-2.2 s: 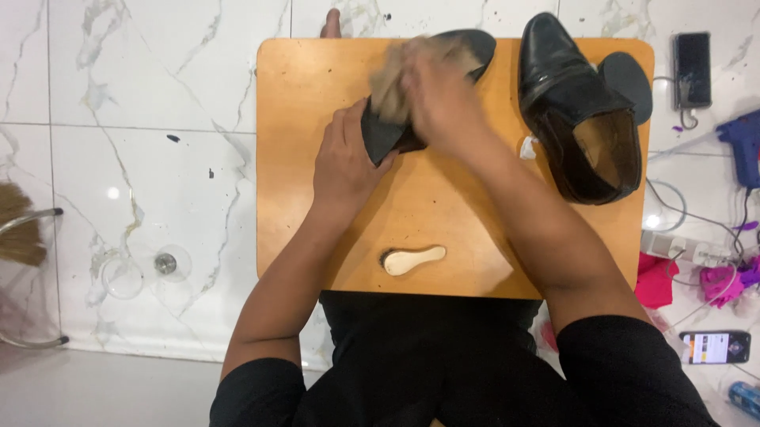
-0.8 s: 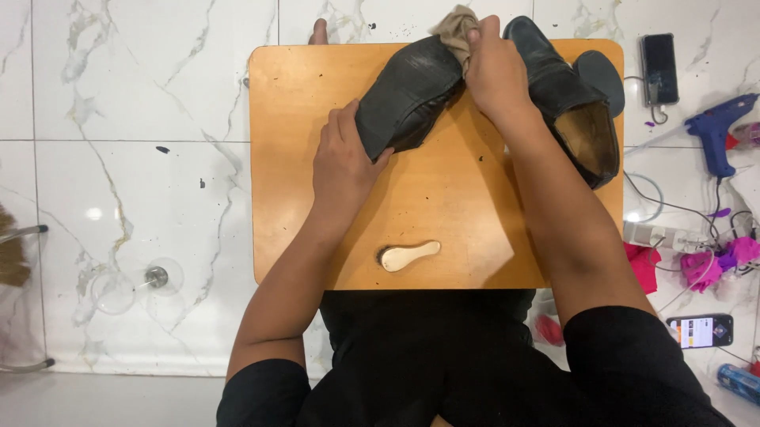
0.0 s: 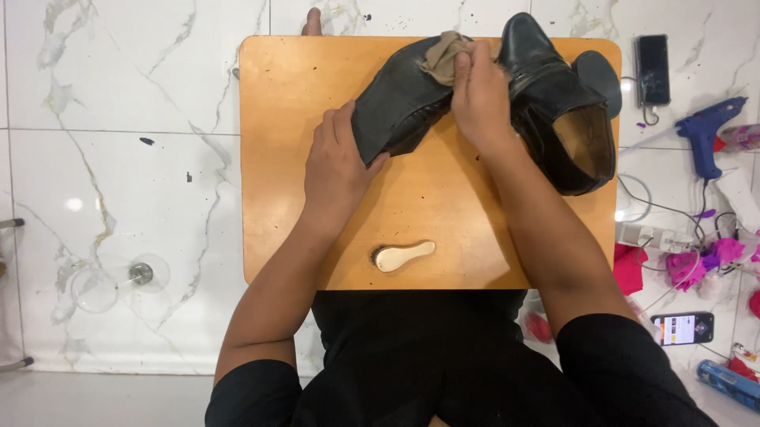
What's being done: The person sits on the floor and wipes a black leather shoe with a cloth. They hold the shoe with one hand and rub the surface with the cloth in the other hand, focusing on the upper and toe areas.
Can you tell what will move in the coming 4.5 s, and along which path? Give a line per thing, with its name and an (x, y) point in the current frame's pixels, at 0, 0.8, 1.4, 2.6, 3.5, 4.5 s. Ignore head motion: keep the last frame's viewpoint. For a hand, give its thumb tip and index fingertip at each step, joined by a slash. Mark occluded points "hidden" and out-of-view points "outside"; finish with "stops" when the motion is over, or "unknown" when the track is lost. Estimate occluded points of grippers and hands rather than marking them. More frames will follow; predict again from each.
tan wiping cloth: (446, 57) (467, 18) (421, 60) (398, 70) (409, 84) (442, 53)
right hand: (459, 52)/(459, 57) (490, 7)/(484, 25) (440, 67)/(424, 51) (397, 96)/(390, 58) (455, 96)/(436, 83) (450, 107)/(456, 70)

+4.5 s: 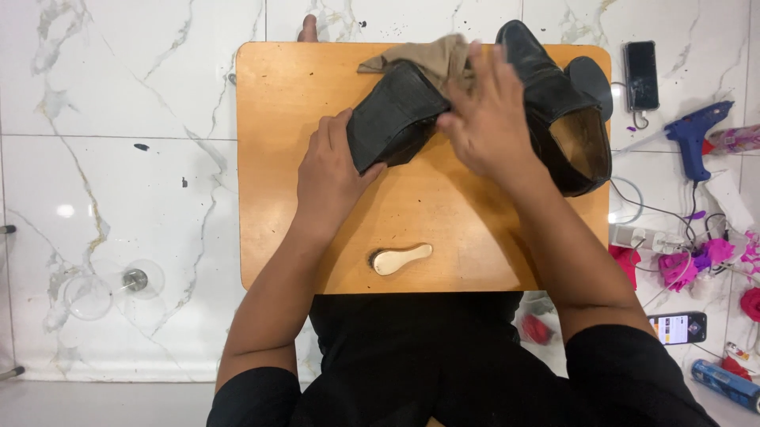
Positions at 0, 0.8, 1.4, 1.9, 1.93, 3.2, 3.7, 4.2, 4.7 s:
tan wiping cloth: (432, 59) (439, 46) (454, 81) (430, 62) (431, 62) (455, 73) (449, 57) stops
right hand: (441, 114)/(446, 77) (460, 69)/(453, 58) (447, 41)/(454, 2) (473, 79)/(468, 56) (474, 79)/(472, 60) (478, 48)/(486, 46) (475, 84)/(476, 68) (466, 84)/(457, 79) (433, 94)/(418, 45)

